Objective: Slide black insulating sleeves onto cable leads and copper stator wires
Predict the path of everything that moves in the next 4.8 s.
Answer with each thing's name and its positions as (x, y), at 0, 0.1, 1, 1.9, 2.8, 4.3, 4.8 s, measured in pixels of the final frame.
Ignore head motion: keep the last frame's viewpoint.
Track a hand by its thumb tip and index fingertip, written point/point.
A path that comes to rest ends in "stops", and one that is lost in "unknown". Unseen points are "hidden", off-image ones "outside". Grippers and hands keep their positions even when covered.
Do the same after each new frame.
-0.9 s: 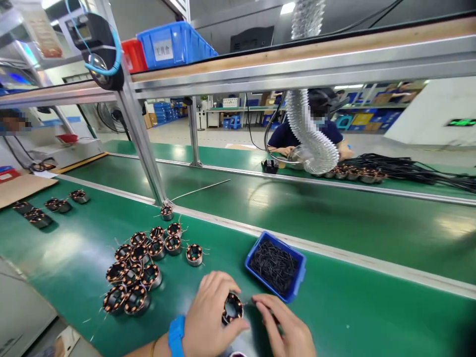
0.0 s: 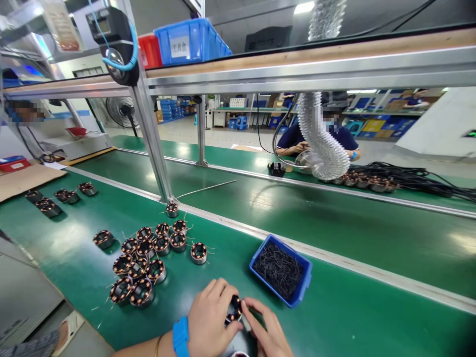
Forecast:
copper-wound stator: (233, 309) (234, 308) (230, 336) stops
copper-wound stator: (199, 253) (199, 253) (216, 273) (222, 280) (222, 280) (223, 307) (223, 307)
copper-wound stator: (178, 241) (178, 241) (178, 241) (178, 241) (178, 241) (178, 241) (208, 264)
left hand: (241, 325)/(240, 301) (243, 334)/(238, 300) (202, 272)/(216, 276) (219, 293)/(225, 290) (219, 292)/(225, 290) (209, 272)/(206, 258) (196, 269)/(210, 274)
right hand: (263, 336)/(241, 307) (272, 325)/(250, 294) (276, 256)/(269, 259) (236, 268)/(231, 273) (237, 267)/(234, 270) unknown

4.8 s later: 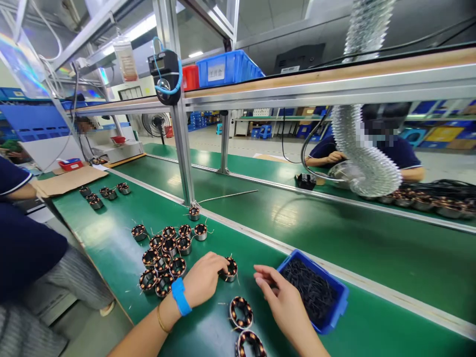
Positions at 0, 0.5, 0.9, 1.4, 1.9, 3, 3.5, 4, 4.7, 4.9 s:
copper-wound stator: (229, 269) (229, 273) (230, 273) (230, 271) (233, 295) stops
copper-wound stator: (200, 232) (200, 232) (200, 232) (200, 232) (200, 232) (218, 248) (224, 252) stops
left hand: (217, 271)/(230, 279) (228, 279)/(236, 269) (228, 280)/(235, 269) (228, 280)/(232, 264) (233, 304)/(245, 288) (213, 248)/(222, 244) (225, 259)/(228, 258) (219, 260)/(230, 262) stops
right hand: (258, 277)/(253, 271) (242, 253)/(234, 249) (242, 255)/(234, 253) (247, 279)/(235, 262) (298, 273)/(294, 271) (278, 265)/(274, 267) (246, 245)/(242, 249) (242, 241)/(236, 243) (238, 243)/(232, 246) (238, 245)/(229, 248)

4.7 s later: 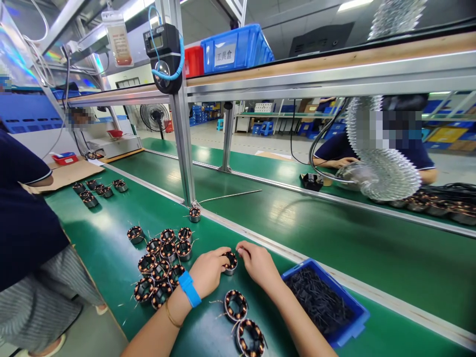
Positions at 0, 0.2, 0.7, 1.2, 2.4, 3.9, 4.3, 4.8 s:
copper-wound stator: (230, 262) (229, 263) (231, 261) (245, 285) (266, 322) stops
copper-wound stator: (184, 250) (184, 250) (184, 250) (184, 250) (215, 269) (219, 272) (218, 273) (240, 277)
left hand: (221, 268)/(233, 272) (222, 268)/(232, 271) (228, 269)/(236, 269) (246, 328)/(253, 294) (208, 280)/(218, 280) (219, 284)/(225, 275) (210, 276)/(225, 272) (244, 306)/(266, 298)
right hand: (242, 249)/(235, 252) (242, 252)/(232, 254) (250, 252)/(244, 252) (268, 246)/(260, 244) (235, 257)/(227, 258) (238, 276)/(220, 270) (255, 268)/(238, 252) (304, 269)/(280, 251)

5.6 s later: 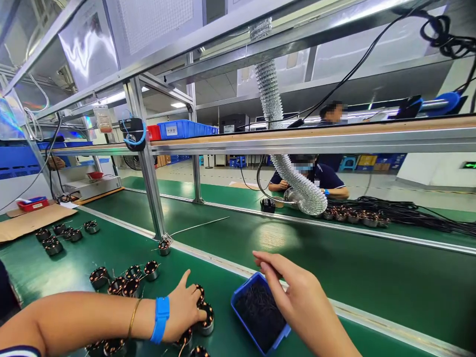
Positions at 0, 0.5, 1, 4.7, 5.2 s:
copper-wound stator: (204, 317) (193, 246) hidden hidden hidden
copper-wound stator: (198, 295) (198, 239) hidden hidden hidden
left hand: (190, 327)/(200, 319) (192, 241)/(196, 239) (208, 217)/(209, 213) unknown
right hand: (264, 265)/(251, 256) (286, 256)/(273, 247) (287, 257)/(277, 248) (249, 284)/(250, 283) (249, 284)/(253, 279)

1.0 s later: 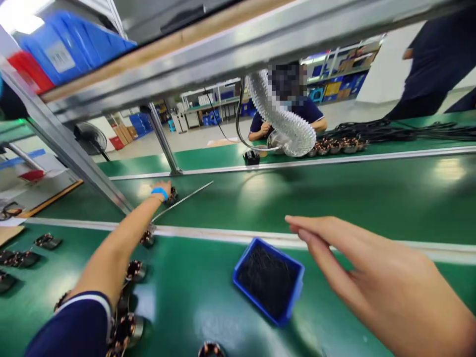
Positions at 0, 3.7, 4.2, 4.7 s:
right hand: (307, 246)/(286, 229) (249, 267)/(251, 264) (249, 263)/(252, 254) (252, 263)/(255, 253)

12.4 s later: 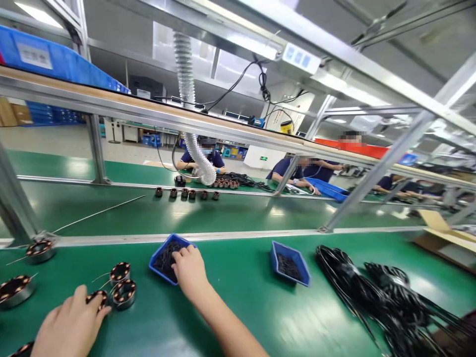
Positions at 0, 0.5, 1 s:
copper-wound stator: (97, 301) (94, 290) (94, 290)
right hand: (172, 264)/(172, 259) (167, 254)/(168, 253) (175, 253)/(168, 255)

